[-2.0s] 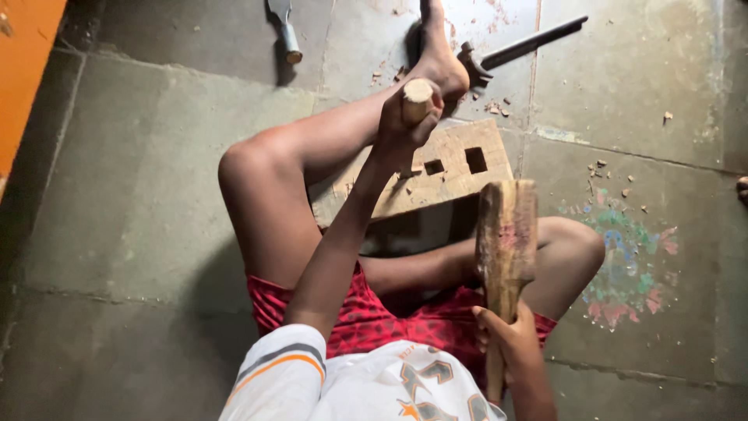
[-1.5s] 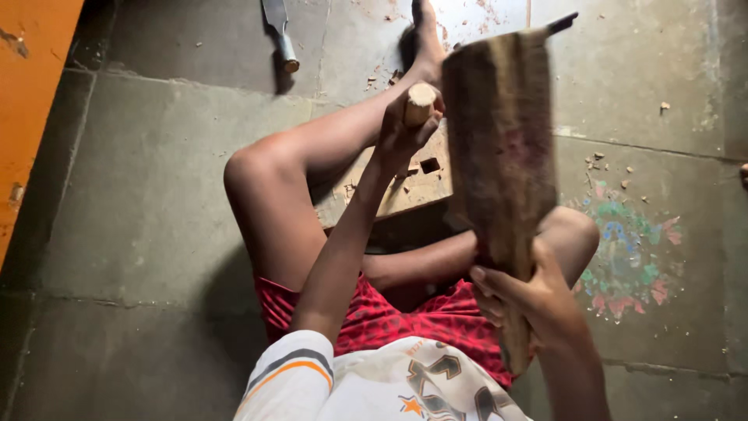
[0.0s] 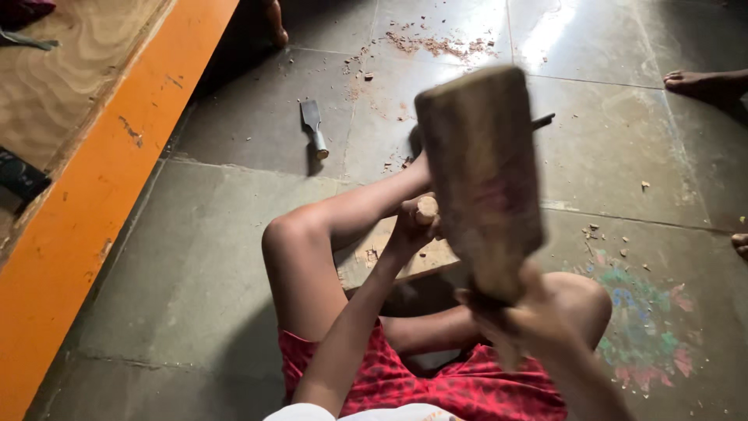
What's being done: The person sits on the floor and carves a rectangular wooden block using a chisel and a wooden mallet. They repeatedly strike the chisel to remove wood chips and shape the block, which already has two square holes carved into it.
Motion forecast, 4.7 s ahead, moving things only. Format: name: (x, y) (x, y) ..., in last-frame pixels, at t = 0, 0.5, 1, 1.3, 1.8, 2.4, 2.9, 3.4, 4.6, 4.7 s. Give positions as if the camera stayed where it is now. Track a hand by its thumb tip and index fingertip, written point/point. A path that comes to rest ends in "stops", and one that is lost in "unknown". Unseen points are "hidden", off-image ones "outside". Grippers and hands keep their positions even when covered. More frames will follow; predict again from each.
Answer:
wooden mallet: (485, 205) (522, 273) (516, 295) (514, 306) (511, 320) (510, 324) (508, 323) (511, 323) (599, 273) (588, 252)
narrow chisel with wooden handle: (423, 219) (431, 198) (406, 299) (426, 217) (423, 255) (419, 200) (421, 194) (426, 186) (454, 196) (457, 196)
left hand: (440, 215)/(445, 212) (465, 186)/(460, 181) (469, 152)/(457, 157) (452, 146)/(440, 153) (438, 241)/(426, 248) (430, 200)/(425, 183) (438, 194)/(429, 179) (456, 173)/(438, 171) (484, 196)/(472, 198) (484, 198)/(474, 198)
right hand: (462, 298)/(470, 287) (507, 353)/(508, 341) unknown

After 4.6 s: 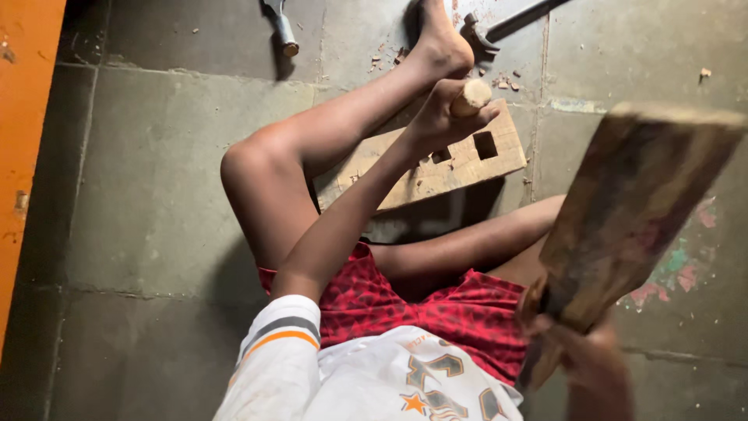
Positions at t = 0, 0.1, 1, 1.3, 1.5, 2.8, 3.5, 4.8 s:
wooden mallet: (625, 228) (617, 205) (542, 164) (666, 155) (549, 166) (604, 194) (576, 175) (523, 171)
narrow chisel with wooden handle: (456, 112) (460, 112) (464, 114) (467, 115) (466, 111) (410, 108) (435, 109) (459, 123)
left hand: (495, 113)/(480, 114) (496, 115)/(483, 114) (494, 125)/(475, 126) (501, 121)/(480, 123) (500, 123)/(480, 124) (445, 98)/(430, 107) (471, 104)/(460, 104) (496, 136)/(486, 131)
right hand: (535, 316)/(538, 289) (546, 301)/(545, 273) (516, 249)/(521, 235) (549, 234)/(562, 212) (527, 251)/(530, 234) (540, 298)/(548, 280) (513, 278)/(525, 258) (520, 248)/(525, 232)

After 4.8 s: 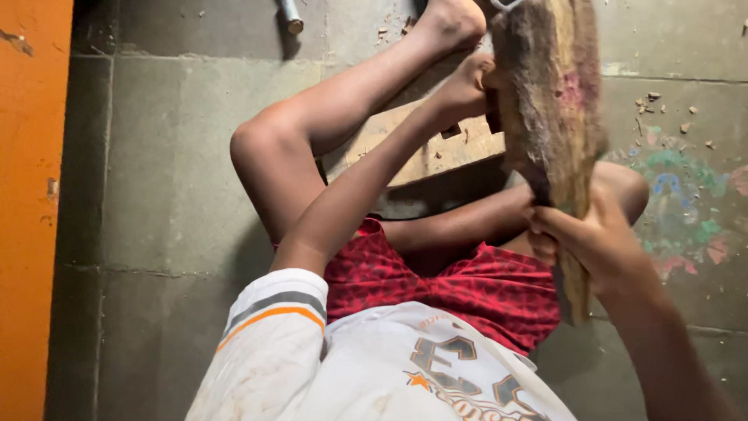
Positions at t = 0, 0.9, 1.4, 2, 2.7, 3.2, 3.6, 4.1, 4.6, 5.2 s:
wooden mallet: (553, 129) (688, 146) (660, 116) (569, 155) (669, 233) (655, 234) (661, 296) (667, 331) (678, 295) (602, 194)
narrow chisel with wooden handle: (482, 82) (491, 79) (489, 69) (490, 78) (490, 89) (488, 86) (478, 93) (478, 89) (481, 94) (464, 88)
left hand: (523, 93)/(512, 89) (528, 90)/(509, 89) (521, 81)/(506, 80) (520, 97)/(511, 92) (518, 97)/(507, 96) (513, 94)/(507, 91) (507, 114)/(497, 111) (507, 117)/(503, 110) (503, 116)/(505, 107) (492, 109)/(483, 104)
right hand: (549, 213)/(555, 196) (564, 217)/(572, 191) (582, 204)/(612, 185) (556, 246)/(564, 242) (624, 234)/(634, 218) (605, 221)/(614, 208) (592, 199)/(592, 189) (603, 225)/(597, 216) (598, 238)/(600, 211) (539, 280)/(548, 265)

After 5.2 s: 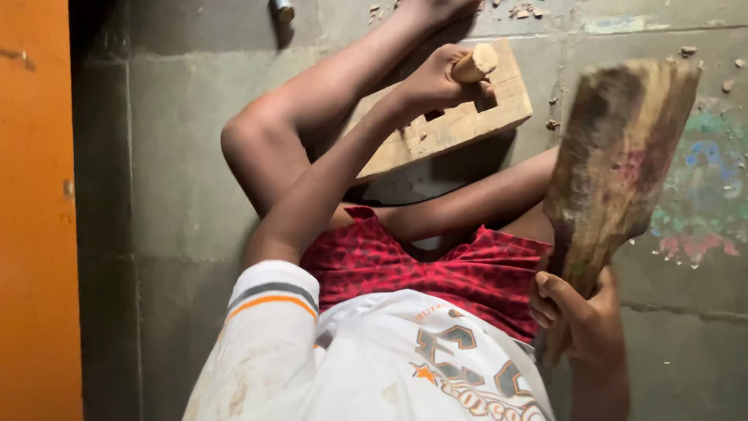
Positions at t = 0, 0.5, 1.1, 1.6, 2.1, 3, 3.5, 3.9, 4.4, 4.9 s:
wooden mallet: (608, 187) (520, 210) (497, 169) (493, 162) (495, 162) (607, 131) (589, 119) (660, 132) (577, 144) (541, 148)
narrow chisel with wooden handle: (459, 76) (449, 77) (416, 43) (420, 39) (459, 37) (487, 66) (487, 47) (488, 60) stops
left hand: (489, 97)/(481, 92) (485, 96)/(466, 89) outside/(457, 3) (461, 16)/(444, 28) (502, 38)/(475, 38) (524, 65)/(509, 62) (522, 63)/(510, 59) (520, 68)/(512, 64) (514, 74)/(510, 71) (508, 72)/(506, 69)
right hand: (537, 278)/(549, 263) (492, 280)/(505, 260) (471, 229)/(485, 200) (468, 223)/(482, 198) (467, 222)/(482, 201) (514, 241)/(528, 222) (517, 223)/(530, 208) (546, 213)/(561, 204) (542, 218)/(550, 214) (531, 225)/(536, 216)

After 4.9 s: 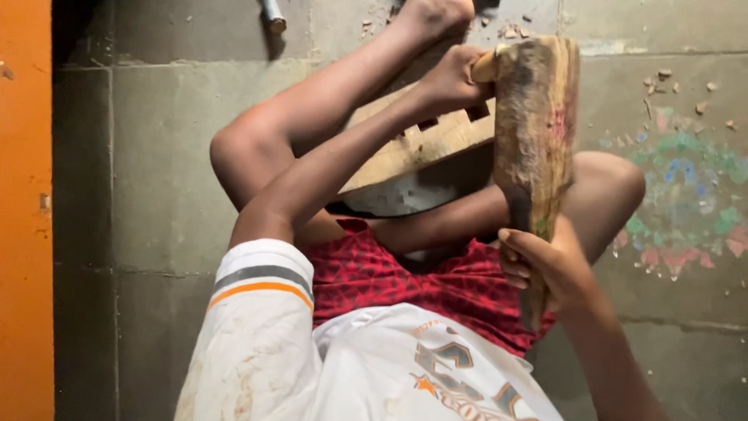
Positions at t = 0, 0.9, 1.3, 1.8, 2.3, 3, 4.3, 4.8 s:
wooden mallet: (535, 158) (641, 108) (501, 147) (495, 148) (490, 150) (487, 156) (494, 135) (496, 132)
narrow chisel with wooden handle: (478, 74) (455, 65) (391, 101) (351, 80) (357, 89) (368, 99) (367, 80) (402, 58)
left hand: (501, 87)/(498, 84) (491, 71)/(473, 74) (402, 75)/(398, 80) (385, 50)/(372, 65) (381, 59)/(373, 71) (396, 75)/(384, 85) (398, 59)/(380, 79) (442, 48)/(419, 37)
right hand: (528, 230)/(532, 221) (585, 182)/(577, 188) (475, 191)/(478, 199) (462, 191)/(472, 196) (462, 189)/(471, 194) (460, 188)/(468, 194) (463, 181)/(475, 185) (463, 181)/(472, 185)

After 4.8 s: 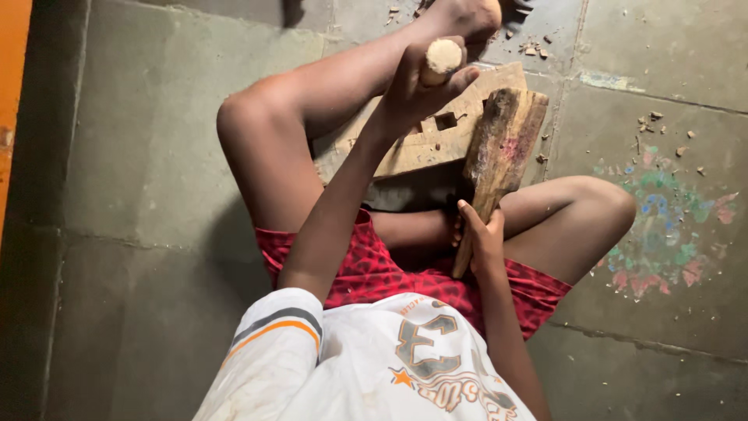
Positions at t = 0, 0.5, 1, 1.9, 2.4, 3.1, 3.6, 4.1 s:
wooden mallet: (501, 161) (503, 164) (504, 153) (573, 126) (524, 161) (601, 188) (547, 263) (540, 257)
narrow chisel with wooden handle: (434, 75) (417, 79) (435, 91) (439, 88) (449, 88) (408, 98) (349, 98) (391, 92)
left hand: (477, 74)/(455, 57) (459, 66)/(441, 76) (475, 86)/(453, 93) (480, 88)/(469, 86) (478, 92)/(464, 94) (450, 101)/(440, 109) (329, 60)/(330, 84) (420, 72)/(408, 79)
right hand: (462, 204)/(469, 208) (463, 204)/(471, 206) (465, 200)/(473, 203) (515, 253)/(524, 246) (507, 239)/(518, 232) (522, 273)/(529, 264) (495, 303)/(504, 308) (494, 303)/(501, 307)

